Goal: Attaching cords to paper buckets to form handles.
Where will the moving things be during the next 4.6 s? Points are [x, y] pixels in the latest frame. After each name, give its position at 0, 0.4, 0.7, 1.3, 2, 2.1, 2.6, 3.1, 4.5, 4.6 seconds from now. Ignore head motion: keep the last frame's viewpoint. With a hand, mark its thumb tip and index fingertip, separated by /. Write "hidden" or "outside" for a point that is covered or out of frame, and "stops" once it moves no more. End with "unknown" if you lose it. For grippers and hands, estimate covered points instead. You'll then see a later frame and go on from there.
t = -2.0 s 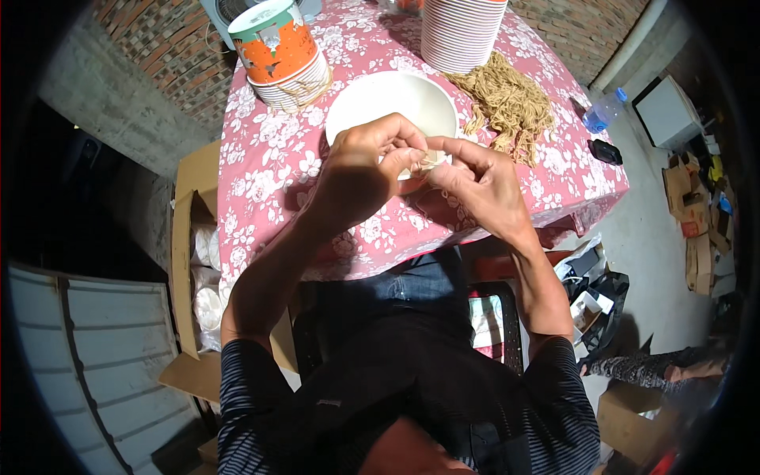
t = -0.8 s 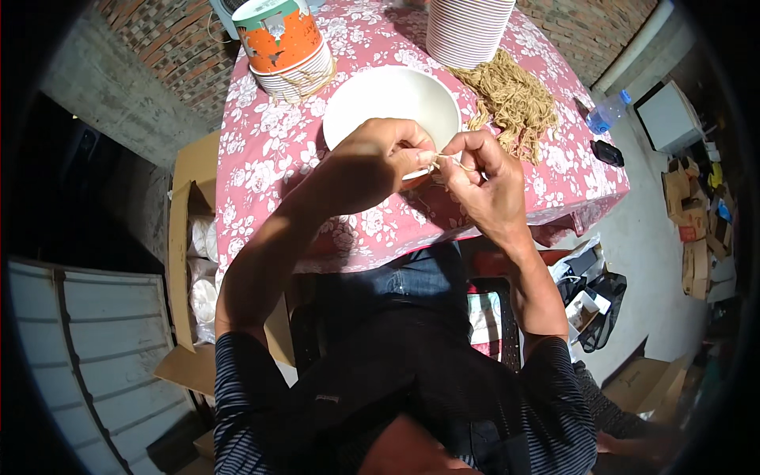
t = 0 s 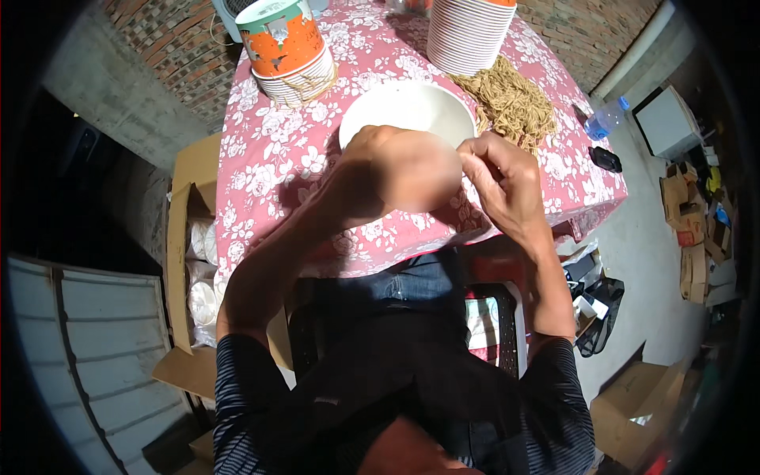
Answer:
orange and green paper bucket: [407, 131] [405, 121] [403, 113] [407, 114] [406, 134] [407, 134] [394, 119] stops
tan twine cord: [460, 154] [473, 133] [489, 114] [525, 80] [454, 123] [465, 139] [441, 119] [445, 127] [442, 136] [442, 134]
left hand: [438, 177]/[441, 169] [390, 150]/[394, 145] [344, 112]/[358, 102] [402, 166]/[422, 157] [351, 159]/[369, 148] [368, 161]/[384, 146] [420, 155]/[428, 128] [443, 186]/[451, 152] [412, 175]/[418, 146] [410, 178]/[414, 152]
right hand: [460, 156]/[464, 156] [531, 123]/[525, 124] [580, 149]/[569, 111] [618, 93]/[603, 74] [514, 120]/[496, 126] [497, 139]/[481, 149] [464, 173]/[455, 170] [450, 180]/[443, 174] [467, 181]/[462, 181] [468, 177]/[465, 177]

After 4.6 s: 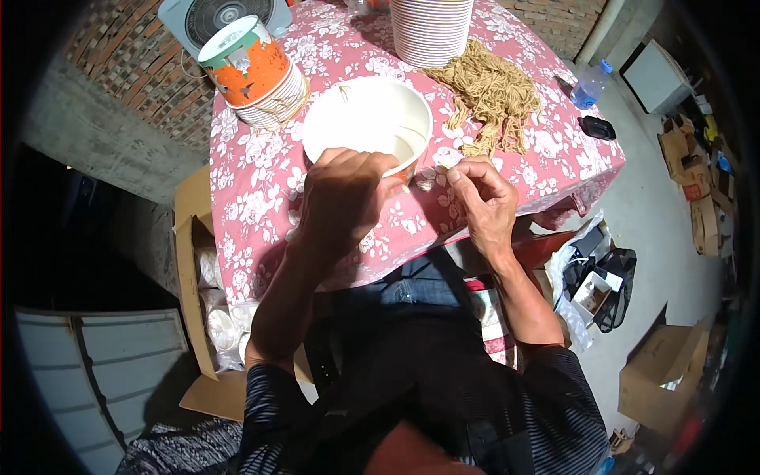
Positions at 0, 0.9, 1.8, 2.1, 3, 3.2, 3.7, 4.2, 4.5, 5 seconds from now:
orange and green paper bucket: [368, 131] [365, 123] [376, 119] [377, 120] [379, 124] [374, 126] [369, 135] [372, 127] [373, 121] [385, 126]
tan twine cord: [418, 134] [407, 110] [422, 114] [424, 116] [426, 121] [423, 126] [411, 133] [410, 150] [405, 148] [422, 128]
left hand: [392, 185]/[390, 159] [390, 166]/[382, 151] [408, 172]/[406, 132] [408, 167]/[410, 135] [393, 168]/[413, 153] [405, 165]/[413, 159] [393, 150]/[381, 155] [397, 141]/[393, 149] [393, 143]/[392, 152] [399, 143]/[394, 143]
right hand: [452, 174]/[449, 175] [415, 166]/[423, 166] [431, 166]/[440, 167] [430, 167]/[440, 167] [424, 171]/[430, 167] [424, 173]/[429, 169] [420, 184]/[425, 183] [412, 174]/[413, 159] [400, 174]/[403, 164] [450, 153]/[443, 146]

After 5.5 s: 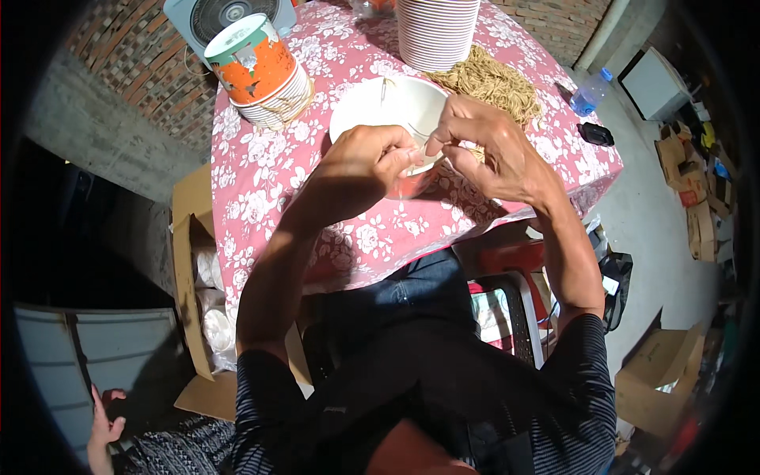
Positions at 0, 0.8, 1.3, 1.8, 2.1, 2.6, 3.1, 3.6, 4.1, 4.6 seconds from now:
orange and green paper bucket: [392, 131] [389, 127] [387, 123] [396, 120] [396, 119] [397, 121] [409, 123] stops
tan twine cord: [420, 137] [431, 136] [433, 155] [438, 156] [440, 153] [430, 152] [440, 150] [440, 152] [436, 156] [442, 152]
left hand: [415, 155]/[406, 165] [420, 159]/[415, 155] [426, 160]/[428, 154] [441, 171]/[438, 153] [437, 164]/[433, 151] [426, 160]/[418, 146] [431, 162]/[420, 151] [426, 156]/[427, 148] [424, 159]/[417, 158] [430, 152]/[424, 156]
right hand: [451, 152]/[445, 145] [445, 157]/[447, 154] [441, 174]/[442, 172] [450, 169]/[450, 168] [454, 165]/[449, 160] [441, 164]/[438, 165] [445, 166]/[448, 160] [450, 169]/[446, 168] [448, 164]/[451, 160] [456, 165]/[458, 155]

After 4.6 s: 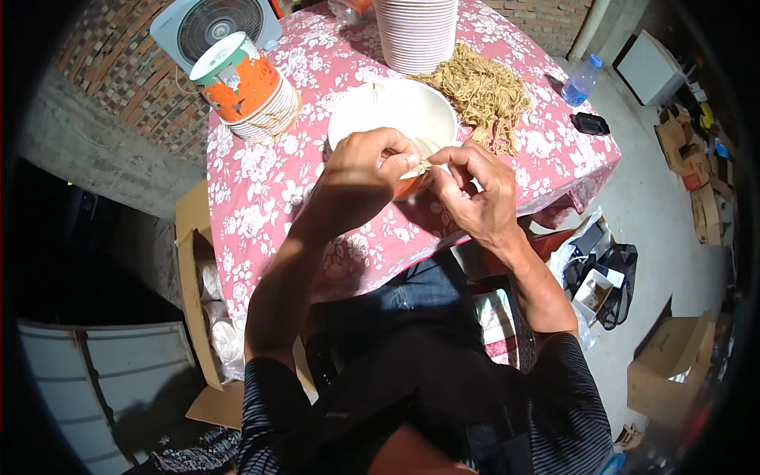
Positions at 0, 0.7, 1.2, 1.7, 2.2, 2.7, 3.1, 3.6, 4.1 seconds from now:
orange and green paper bucket: [393, 133] [398, 137] [392, 136] [390, 137] [319, 135] [247, 127] [283, 166] [327, 203] [334, 232]
tan twine cord: [424, 157] [431, 158] [440, 154] [441, 123] [347, 96] [270, 85] [337, 109] [365, 106] [382, 125]
left hand: [411, 158]/[407, 162] [413, 161]/[415, 161] [432, 179]/[426, 167] [395, 164]/[394, 159] [265, 101]/[268, 92] [206, 115]/[201, 92] [268, 136]/[274, 109] [327, 175]/[340, 143] [338, 160]/[342, 156]
right hand: [439, 169]/[439, 159] [443, 165]/[446, 160] [444, 156]/[447, 153] [460, 113]/[469, 114] [371, 170]/[378, 133] [306, 142]/[300, 97] [341, 108]/[347, 106] [362, 72]/[358, 80] [373, 86]/[369, 93]

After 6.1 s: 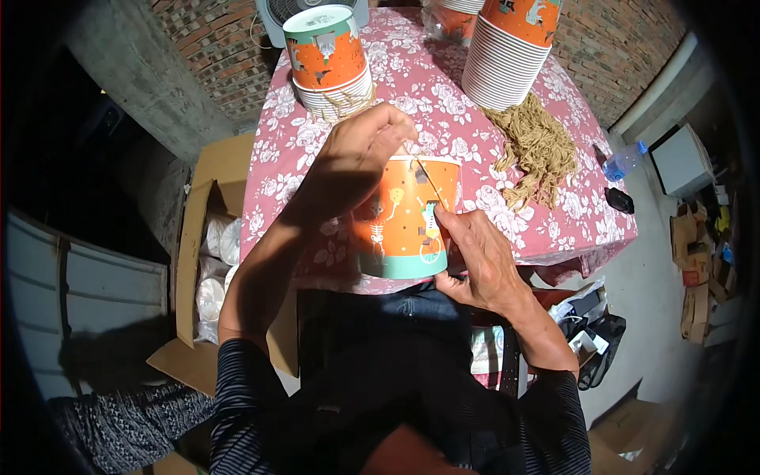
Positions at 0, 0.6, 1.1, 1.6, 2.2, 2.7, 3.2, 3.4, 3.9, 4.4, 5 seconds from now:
orange and green paper bucket: [406, 217] [398, 119] [325, 24] [328, 44] stops
tan twine cord: [427, 178] [378, 129] [335, 91] hidden hidden hidden hidden hidden hidden hidden hidden
orange and green paper bucket: [521, 19] [521, 19] [521, 19] [512, 1] [522, 6] [524, 6] outside outside [416, 135] [414, 134] [408, 134]
tan twine cord: hidden hidden hidden hidden hidden hidden hidden hidden hidden [523, 152] [507, 151]
left hand: [409, 127]/[407, 131] [326, 77]/[321, 56] [325, 12]/outside [330, 31]/[326, 19] [506, 78]/[513, 64] [519, 67]/[520, 60] [531, 51]/[522, 36] [541, 17]/outside [421, 177]/[413, 165] [421, 184]/[424, 159] [461, 168]/[452, 125]
right hand: [442, 266]/[440, 204] [464, 117]/[467, 80] outside/[362, 10] outside outside outside unknown

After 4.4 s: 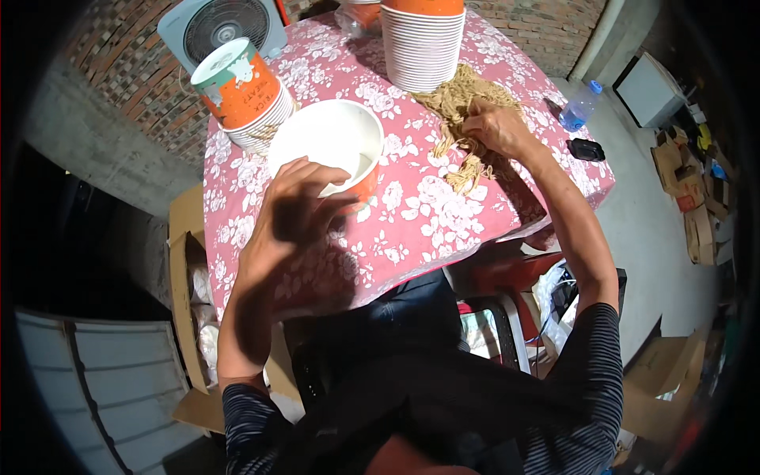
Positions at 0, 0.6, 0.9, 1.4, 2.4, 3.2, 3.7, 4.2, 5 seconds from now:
orange and green paper bucket: [328, 152] [321, 154] [321, 154] [321, 154] [321, 154] [354, 148] [344, 168] [352, 171] [345, 177]
tan twine cord: [465, 128] [426, 140] [424, 144] [437, 123] [421, 251] [456, 182] [381, 180] [392, 190] [406, 196]
left hand: [348, 199]/[341, 175] [375, 176]/[351, 135] [410, 141]/[412, 142] [376, 162]/[381, 173] [408, 252]/[401, 256] [406, 166]/[395, 132] [332, 182]/[341, 158] [359, 201]/[368, 172] [393, 194]/[391, 195]
right hand: [472, 130]/[466, 129] [437, 109]/[438, 118] [421, 106]/[422, 115] [481, 100]/[485, 112] [420, 258]/[410, 247] [467, 176]/[461, 184] [390, 180]/[391, 185] [401, 196]/[405, 199] [411, 201]/[416, 197]

